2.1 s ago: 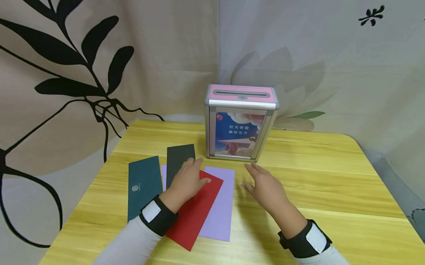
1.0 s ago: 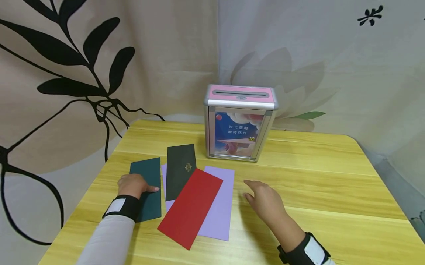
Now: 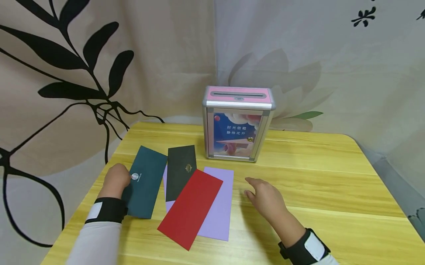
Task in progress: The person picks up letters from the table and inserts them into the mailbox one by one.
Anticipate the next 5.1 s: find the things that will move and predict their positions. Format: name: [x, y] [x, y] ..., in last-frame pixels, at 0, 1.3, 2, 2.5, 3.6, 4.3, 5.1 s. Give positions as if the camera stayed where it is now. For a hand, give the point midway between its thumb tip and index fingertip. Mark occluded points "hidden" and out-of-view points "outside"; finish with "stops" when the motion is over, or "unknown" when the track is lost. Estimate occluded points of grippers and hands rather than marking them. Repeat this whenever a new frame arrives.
dark teal envelope: hidden [238, 83] [238, 79] [238, 74] [236, 87] [234, 93] hidden
right hand: [248, 187] [251, 100] [256, 88] [263, 74] [258, 87] [255, 93] [258, 97]

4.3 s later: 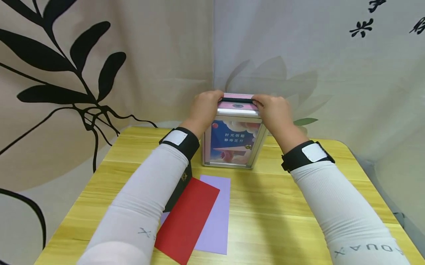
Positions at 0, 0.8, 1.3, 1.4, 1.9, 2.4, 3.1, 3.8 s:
red envelope: [188, 218] [188, 218] [188, 218] [188, 218] [189, 219] [188, 220] [185, 220] [221, 175]
left hand: [223, 97] [212, 96] [181, 153] [182, 170] [188, 204] [189, 206] [175, 204] [201, 172]
right hand: [256, 99] [259, 104] [264, 147] [262, 157] [250, 191] [252, 198] [259, 198] [240, 191]

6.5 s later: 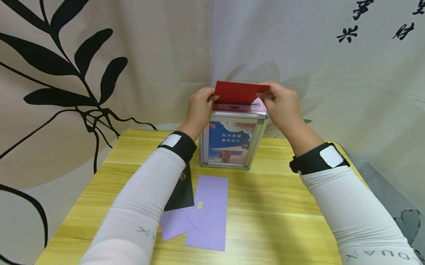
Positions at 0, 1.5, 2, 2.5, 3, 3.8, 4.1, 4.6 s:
red envelope: [237, 93] [234, 97] [235, 99] [233, 100] [234, 103] hidden hidden hidden
left hand: [221, 94] [221, 89] [220, 92] [218, 96] [221, 105] [219, 111] [214, 98] [184, 122]
right hand: [260, 90] [253, 98] [253, 94] [251, 98] [250, 103] [252, 104] [255, 103] [262, 126]

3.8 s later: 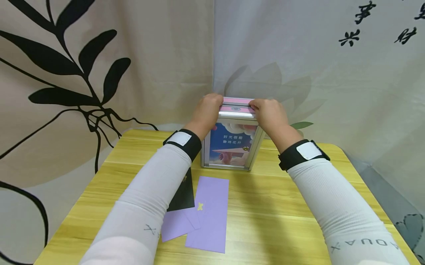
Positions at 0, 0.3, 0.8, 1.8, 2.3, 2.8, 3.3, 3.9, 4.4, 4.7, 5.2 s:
black envelope with gold emblem: [184, 185] [184, 185] [184, 185] [184, 185] [175, 185] [176, 185] [175, 184] [175, 186] [174, 185] [169, 182] [169, 153]
left hand: [220, 113] [216, 99] [185, 122] [176, 180] [177, 184] [177, 184] [175, 183] [167, 181] [161, 180] [154, 173] [153, 152]
right hand: [253, 105] [256, 105] [264, 128] [241, 189] [245, 195] [246, 195] [248, 194] unknown

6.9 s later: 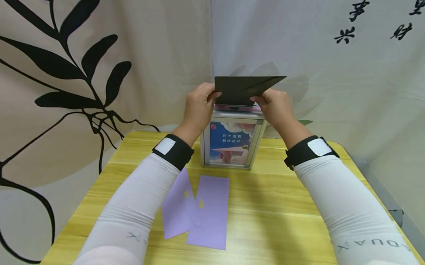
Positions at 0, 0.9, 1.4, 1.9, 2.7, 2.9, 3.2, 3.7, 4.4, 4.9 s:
black envelope with gold emblem: [240, 91] [240, 94] [239, 96] [237, 98] [237, 101] [236, 102] [235, 104] [235, 104] hidden hidden
left hand: [222, 91] [221, 97] [224, 99] [223, 89] [223, 96] [222, 99] [221, 104] [217, 114] [209, 101] [176, 141]
right hand: [253, 96] [261, 94] [260, 95] [256, 99] [257, 96] [256, 100] [255, 102] [253, 103] [259, 107] [266, 140]

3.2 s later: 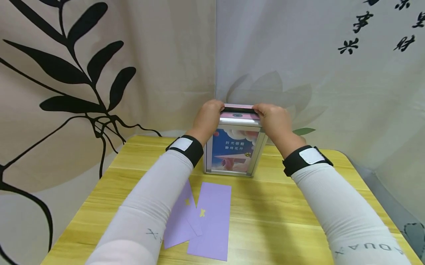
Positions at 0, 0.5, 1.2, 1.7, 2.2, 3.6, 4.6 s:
lavender envelope with gold butterfly: [181, 211] [181, 211] [181, 211] [181, 211] [181, 211] [178, 209] [201, 178]
left hand: [224, 111] [219, 121] [212, 107] [178, 147] [171, 182] [167, 189] [181, 152]
right hand: [258, 109] [256, 110] [262, 115] [269, 148] [253, 182] [255, 196] [235, 187]

